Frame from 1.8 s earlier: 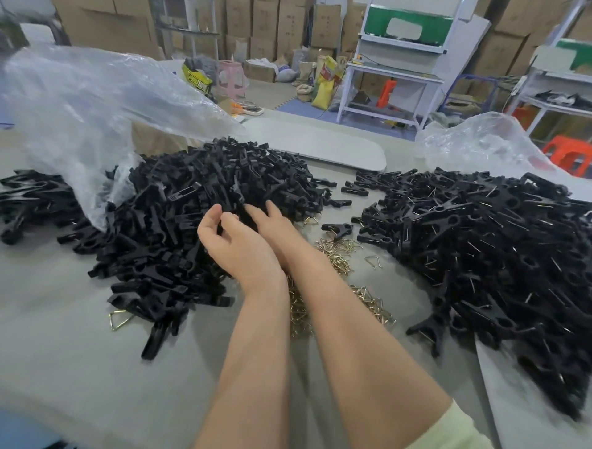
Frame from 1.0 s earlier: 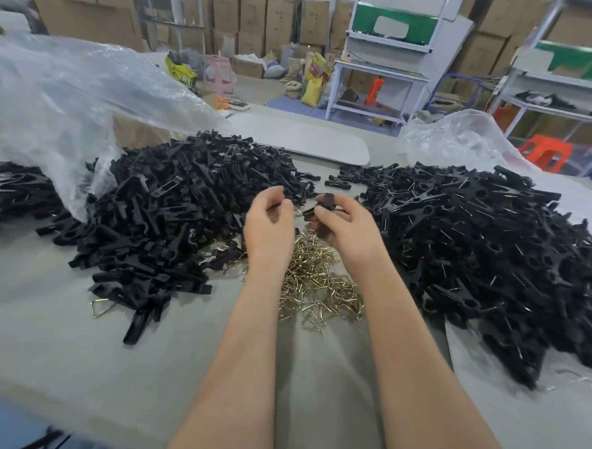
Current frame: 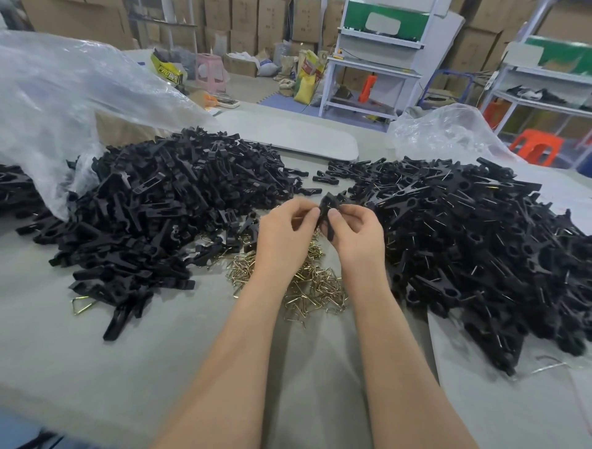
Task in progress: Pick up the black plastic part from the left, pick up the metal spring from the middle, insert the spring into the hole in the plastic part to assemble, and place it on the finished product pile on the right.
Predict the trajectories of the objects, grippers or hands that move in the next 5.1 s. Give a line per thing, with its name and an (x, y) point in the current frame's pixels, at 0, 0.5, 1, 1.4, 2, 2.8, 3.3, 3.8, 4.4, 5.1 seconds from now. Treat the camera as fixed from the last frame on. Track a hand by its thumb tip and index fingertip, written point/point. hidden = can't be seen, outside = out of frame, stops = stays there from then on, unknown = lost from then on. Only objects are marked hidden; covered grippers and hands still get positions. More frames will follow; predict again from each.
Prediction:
black plastic clip half: (331, 206) (319, 205) (324, 206) (321, 209) (286, 188) (296, 186) (295, 188) (295, 186) (326, 222) (346, 225)
black plastic clip half: (320, 213) (312, 206) (313, 205) (314, 206) hidden hidden hidden hidden (324, 224) (344, 227)
brass wire spring: hidden hidden hidden hidden hidden (318, 230) (305, 227) (303, 223) (339, 222) (348, 223)
left hand: (314, 208)/(322, 207) (316, 216)/(325, 208) (319, 217)/(319, 211) (316, 211)/(319, 208) (282, 196)/(284, 194) (290, 197)/(291, 195) (291, 202)/(293, 200) (297, 202)/(289, 195) (316, 227)/(325, 211) (344, 233)/(350, 212)
right hand: (330, 210)/(337, 205) (319, 217)/(318, 199) (327, 215)/(327, 205) (328, 215)/(326, 205) (287, 272)/(301, 254) (317, 227)/(317, 229) (321, 227)/(305, 220) (312, 234)/(300, 223) (341, 215)/(343, 219) (347, 205)/(321, 229)

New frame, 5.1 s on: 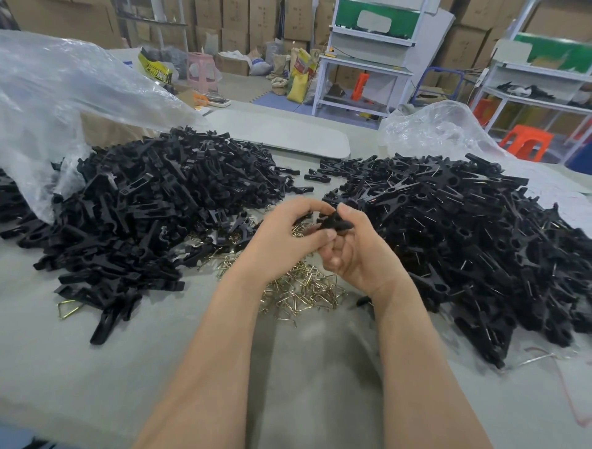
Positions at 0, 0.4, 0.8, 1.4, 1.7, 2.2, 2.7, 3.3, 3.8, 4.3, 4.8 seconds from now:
black plastic clip half: hidden hidden hidden hidden (221, 203) (252, 186) (200, 194) (295, 200) (295, 203) (297, 204) (303, 211)
black plastic clip half: hidden hidden hidden hidden hidden hidden hidden (303, 201) (305, 206) (304, 206) (308, 215)
left hand: (333, 231)/(338, 209) (333, 229)/(334, 209) (269, 181)/(252, 167) (208, 205)/(204, 192) (229, 197)/(225, 183) (243, 192)/(248, 185) (202, 189)/(199, 189) (298, 212)/(300, 203) (297, 213)/(298, 206) (299, 212)/(300, 206) (300, 199)/(299, 196)
right hand: (336, 203)/(310, 227) (340, 196)/(300, 230) (447, 177)/(395, 189) (260, 225)/(247, 208) (290, 202)/(288, 195) (258, 191)/(255, 199) (234, 229)/(238, 212) (305, 211)/(305, 200) (312, 217)/(303, 202) (308, 216)/(302, 202) (312, 212)/(299, 202)

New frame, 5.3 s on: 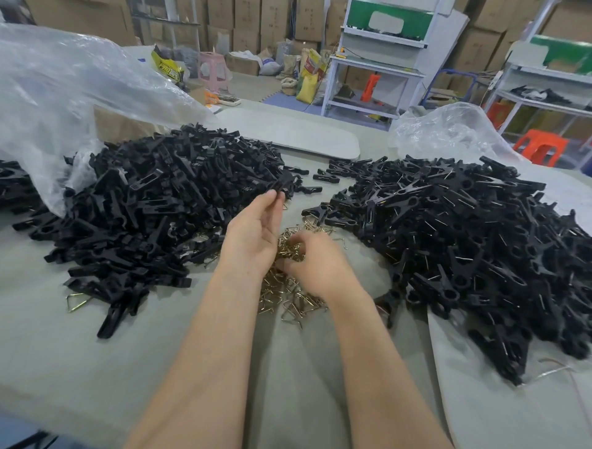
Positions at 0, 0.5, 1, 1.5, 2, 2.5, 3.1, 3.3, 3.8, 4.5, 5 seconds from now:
black plastic clip half: (282, 187) (278, 189) (268, 190) (261, 191) (283, 190) (296, 205) (314, 211) (327, 216) (344, 222) (337, 224) (323, 221)
black plastic clip half: hidden hidden hidden hidden hidden (299, 209) (316, 216) (329, 221) (346, 225) (341, 227) (328, 225)
brass wire spring: hidden (304, 226) (293, 236) (299, 228) (319, 219) (318, 216) (335, 209) (336, 213) (345, 218) (342, 219) (336, 222)
left hand: (277, 194)/(278, 191) (279, 191)/(281, 197) (269, 190)/(267, 197) (263, 191)/(261, 191) (282, 202)/(275, 193) (293, 211)/(287, 199) (307, 218)/(305, 204) (319, 223)/(324, 207) (340, 233)/(338, 216) (344, 234)/(347, 208) (330, 229)/(331, 212)
right hand: (274, 260)/(285, 240) (309, 223)/(303, 224) (299, 235)/(294, 232) (302, 226)/(299, 220) (326, 216)/(321, 204) (328, 217)/(321, 209) (344, 203)/(346, 207) (340, 209)/(341, 215) (345, 208)/(335, 216) (335, 205)/(304, 215) (336, 203)/(309, 230)

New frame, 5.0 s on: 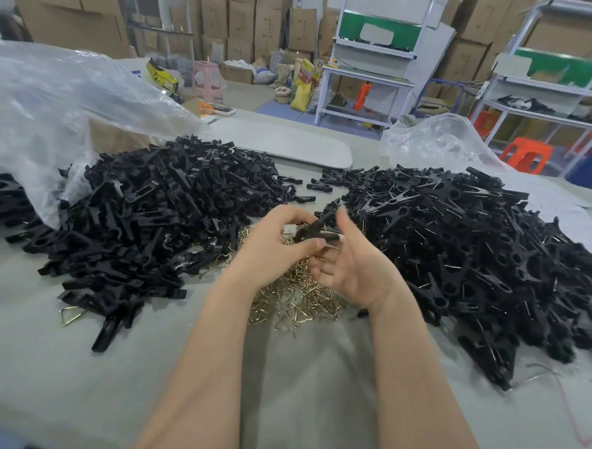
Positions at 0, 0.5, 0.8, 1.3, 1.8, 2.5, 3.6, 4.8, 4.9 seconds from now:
black plastic clip half: hidden hidden hidden (323, 217) (294, 217) (325, 219) (308, 210) (244, 196) (244, 196)
black plastic clip half: hidden hidden (189, 212) (298, 209) (285, 208) (299, 227) (299, 210) hidden hidden
brass wire spring: hidden hidden hidden hidden hidden hidden hidden (282, 237) (295, 223)
left hand: (323, 239)/(323, 222) (185, 201)/(189, 192) (193, 203)/(189, 192) (301, 213)/(302, 213) (284, 213)/(287, 205) (311, 214)/(316, 209) (297, 214)/(299, 206) (243, 192)/(251, 196) (239, 191)/(248, 199)
right hand: (328, 214)/(303, 240) (258, 205)/(269, 178) (233, 230)/(223, 216) (307, 213)/(311, 200) (299, 221)/(298, 206) (312, 227)/(311, 226) (311, 220)/(309, 207) (282, 234)/(281, 229) (291, 226)/(290, 223)

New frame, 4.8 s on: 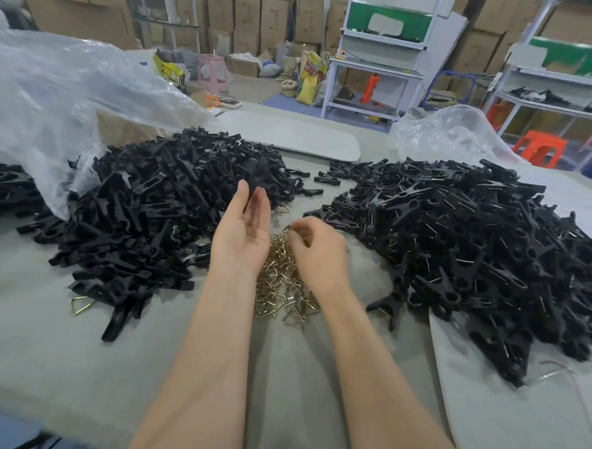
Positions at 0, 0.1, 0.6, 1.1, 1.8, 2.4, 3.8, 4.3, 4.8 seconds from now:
black plastic clip half: (252, 188) (252, 188) (264, 185) (313, 205) (321, 218) (341, 223) hidden hidden hidden
black plastic clip half: hidden hidden hidden (314, 210) (321, 223) (339, 226) hidden hidden hidden
brass wire spring: (290, 230) (303, 215) (305, 214) (343, 199) (331, 216) hidden hidden hidden hidden
black plastic clip half: hidden hidden hidden hidden hidden hidden hidden (296, 196) (318, 219)
black plastic clip half: hidden hidden hidden hidden hidden hidden hidden (255, 199) (289, 222)
left hand: (250, 183)/(258, 188) (246, 182)/(255, 191) (264, 187)/(269, 195) (310, 215)/(308, 201) (318, 226)/(321, 212) (346, 232)/(349, 209) (206, 178)/(198, 159) (267, 188)/(267, 168) (305, 218)/(306, 207)
right hand: (290, 227)/(289, 221) (299, 219)/(298, 216) (310, 214)/(305, 211) (350, 198)/(350, 196) (331, 212)/(332, 217) (335, 201)/(320, 234) (228, 248)/(222, 230) (293, 205)/(288, 198) (314, 222)/(312, 208)

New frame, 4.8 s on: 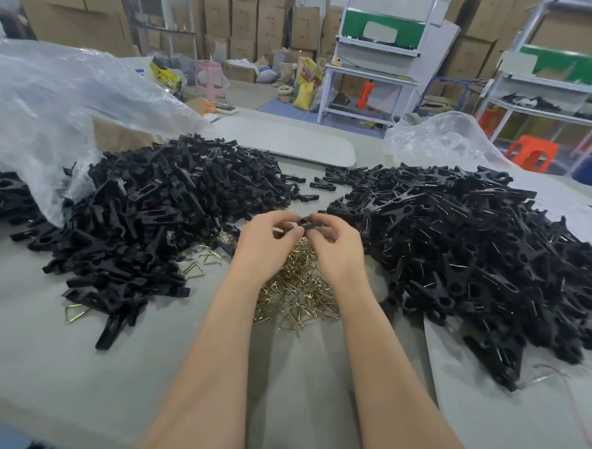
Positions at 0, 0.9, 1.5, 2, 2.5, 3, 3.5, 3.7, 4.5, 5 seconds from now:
black plastic clip half: (314, 225) (314, 204) (312, 224) (315, 214) (313, 211) (311, 213) (331, 226) (297, 193) (278, 192) (284, 195)
black plastic clip half: (285, 228) (294, 204) (296, 213) (304, 214) (302, 205) (303, 207) (316, 218) hidden hidden hidden
left hand: (301, 224)/(302, 213) (294, 215)/(292, 204) (291, 212)/(294, 214) (306, 216)/(311, 204) (310, 212)/(297, 197) (307, 207)/(300, 205) (324, 221)/(328, 208) (295, 211)/(291, 200) (283, 205)/(278, 201) (290, 209)/(283, 203)
right hand: (310, 228)/(308, 214) (312, 217)/(316, 203) (300, 224)/(301, 207) (316, 223)/(311, 210) (318, 218)/(316, 202) (315, 220)/(310, 204) (332, 219)/(329, 209) (329, 236)/(339, 228) (313, 233)/(304, 225) (314, 232)/(308, 229)

